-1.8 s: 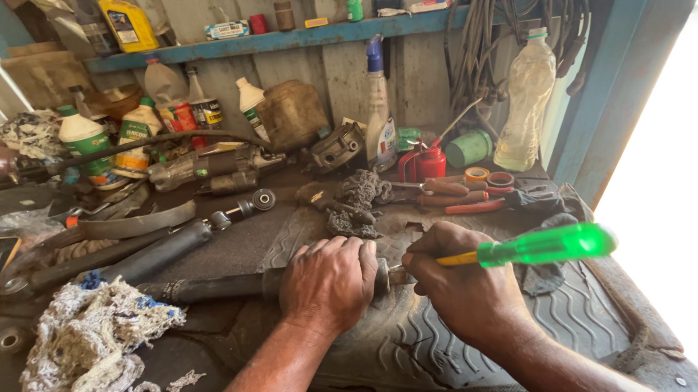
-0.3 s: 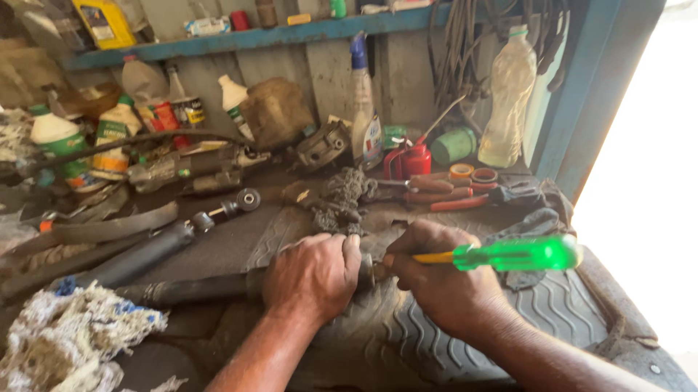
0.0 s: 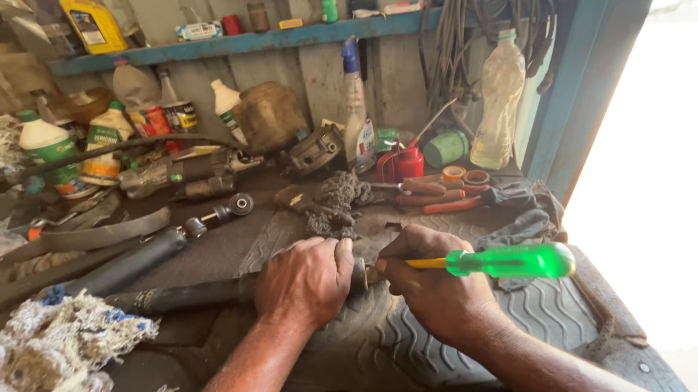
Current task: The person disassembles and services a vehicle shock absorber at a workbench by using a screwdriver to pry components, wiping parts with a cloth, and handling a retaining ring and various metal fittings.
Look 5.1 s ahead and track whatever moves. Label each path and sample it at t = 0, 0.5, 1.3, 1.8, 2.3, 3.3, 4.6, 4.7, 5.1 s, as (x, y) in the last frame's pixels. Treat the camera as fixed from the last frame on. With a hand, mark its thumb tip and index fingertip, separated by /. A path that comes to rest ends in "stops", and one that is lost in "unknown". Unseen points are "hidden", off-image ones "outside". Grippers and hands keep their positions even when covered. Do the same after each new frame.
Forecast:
green-handled screwdriver: (462, 264) (475, 262) (468, 249) (461, 257) (453, 253) (456, 237) (457, 239) (456, 229) (449, 239)
left hand: (347, 239)/(336, 260) (348, 238)/(337, 257) (347, 239)/(339, 258) (345, 239)/(336, 259) (355, 251)/(341, 259) (355, 307)/(346, 256) (369, 296)/(356, 251) (368, 296)/(355, 252) (365, 301)/(356, 255)

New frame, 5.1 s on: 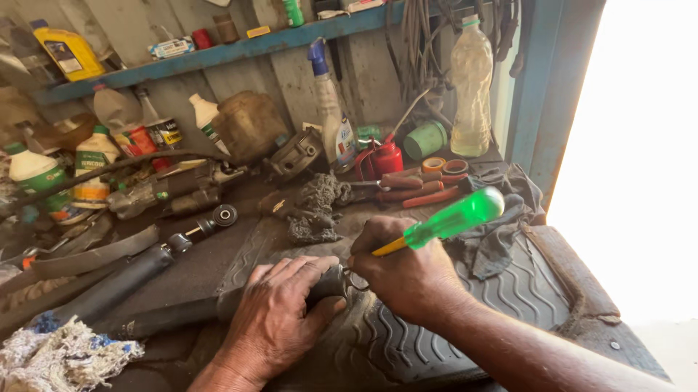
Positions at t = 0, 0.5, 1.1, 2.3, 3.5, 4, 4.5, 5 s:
green-handled screwdriver: (419, 235) (419, 245) (424, 238) (422, 238) (424, 239) (431, 238) (416, 250) (429, 248)
right hand: (350, 260)/(360, 260) (352, 267)/(358, 263) (353, 267)/(359, 267) (353, 262)/(363, 264) (358, 271)/(355, 268) (361, 268)/(359, 268) (350, 272)/(356, 268) (356, 280)/(353, 269)

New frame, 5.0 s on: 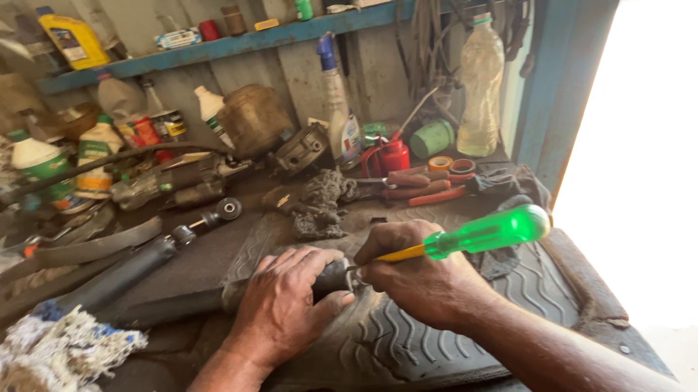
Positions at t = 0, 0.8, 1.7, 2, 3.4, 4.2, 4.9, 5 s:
green-handled screwdriver: (440, 246) (438, 250) (438, 230) (462, 233) (439, 239) (422, 234) (429, 251) (435, 243)
left hand: (355, 300)/(338, 258) (357, 298)/(339, 257) (354, 299)/(342, 255) (352, 301)/(335, 248) (348, 296)/(344, 249) (348, 293)/(343, 251) stops
right hand: (365, 276)/(362, 265) (368, 276)/(362, 265) (371, 264)/(368, 261) (378, 246)/(373, 241) (369, 251)/(369, 254) (362, 248)/(366, 248) (362, 264)/(364, 258) (365, 261)/(367, 257)

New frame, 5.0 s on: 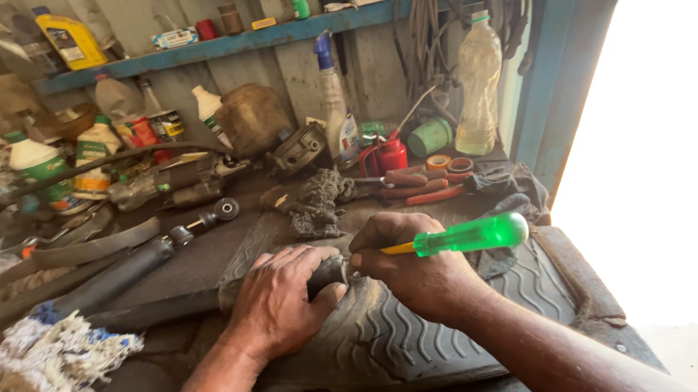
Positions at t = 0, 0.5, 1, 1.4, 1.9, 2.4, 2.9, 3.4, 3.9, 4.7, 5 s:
green-handled screwdriver: (429, 244) (434, 240) (423, 261) (427, 261) (444, 251) (444, 240) (435, 249) (439, 247) (433, 254) (419, 280) (439, 262)
left hand: (341, 290)/(333, 252) (353, 289)/(338, 250) (352, 294)/(338, 250) (351, 294)/(336, 248) (351, 298)/(334, 248) (348, 298)/(333, 246) (345, 285)/(330, 247) (343, 283)/(331, 247) (332, 264)/(331, 242) (330, 254)/(325, 240) (324, 253)/(320, 244)
right hand: (359, 263)/(361, 259) (359, 256)/(360, 257) (353, 261)/(368, 261) (353, 262)/(366, 264) (356, 260)/(357, 272) (365, 270)/(372, 271) (363, 270)/(374, 288) (361, 257)/(369, 272) (363, 260)/(370, 268) (354, 269)/(366, 268) (357, 252)/(368, 263)

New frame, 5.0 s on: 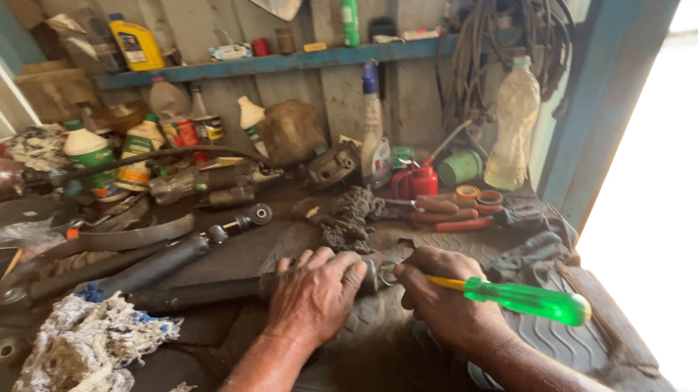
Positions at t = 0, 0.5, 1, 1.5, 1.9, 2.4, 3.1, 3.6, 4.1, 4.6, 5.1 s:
green-handled screwdriver: (480, 290) (486, 292) (504, 275) (472, 265) (478, 259) (481, 260) (479, 264) (473, 259) (470, 268) (480, 264) (484, 261)
black shock absorber with metal eye: (265, 286) (266, 287) (266, 297) (272, 297) (269, 295) (267, 296) (270, 298) (279, 298) (265, 295) (267, 300) (273, 296)
left hand: (364, 266)/(358, 257) (363, 261)/(350, 262) (359, 254)/(344, 276) (356, 253)/(336, 269) (353, 252)/(333, 273) (354, 254)/(332, 274) (354, 249)/(333, 272) (358, 255)/(331, 275) (349, 248)/(331, 268) (356, 246)/(334, 277) (361, 249)/(336, 272)
right hand: (398, 269)/(406, 282) (403, 270)/(407, 281) (411, 260)/(411, 280) (402, 266)/(396, 280) (402, 261)/(401, 274) (405, 267)/(397, 273) (406, 277)/(395, 282) (405, 267)/(399, 274) (401, 270)/(397, 283) (403, 267)/(397, 276) (409, 263)/(401, 270)

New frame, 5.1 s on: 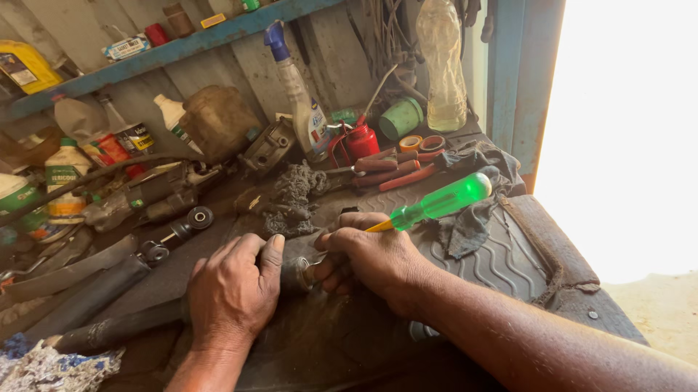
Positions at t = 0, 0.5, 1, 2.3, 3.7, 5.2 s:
green-handled screwdriver: (404, 219) (391, 233) (399, 229) (403, 229) (442, 224) (422, 246)
black shock absorber with metal eye: (188, 308) (188, 307) (191, 302) (189, 302) (185, 303) (109, 293)
left hand: (278, 236)/(262, 265) (277, 229)/(263, 265) (279, 240)/(271, 264) (279, 243)/(270, 263) (305, 264)/(285, 264) (244, 269)/(181, 229)
right hand: (326, 239)/(322, 249) (315, 262)/(310, 276) (322, 247)/(315, 260) (323, 250)/(313, 260) (357, 226)/(350, 236) (346, 248)/(347, 241)

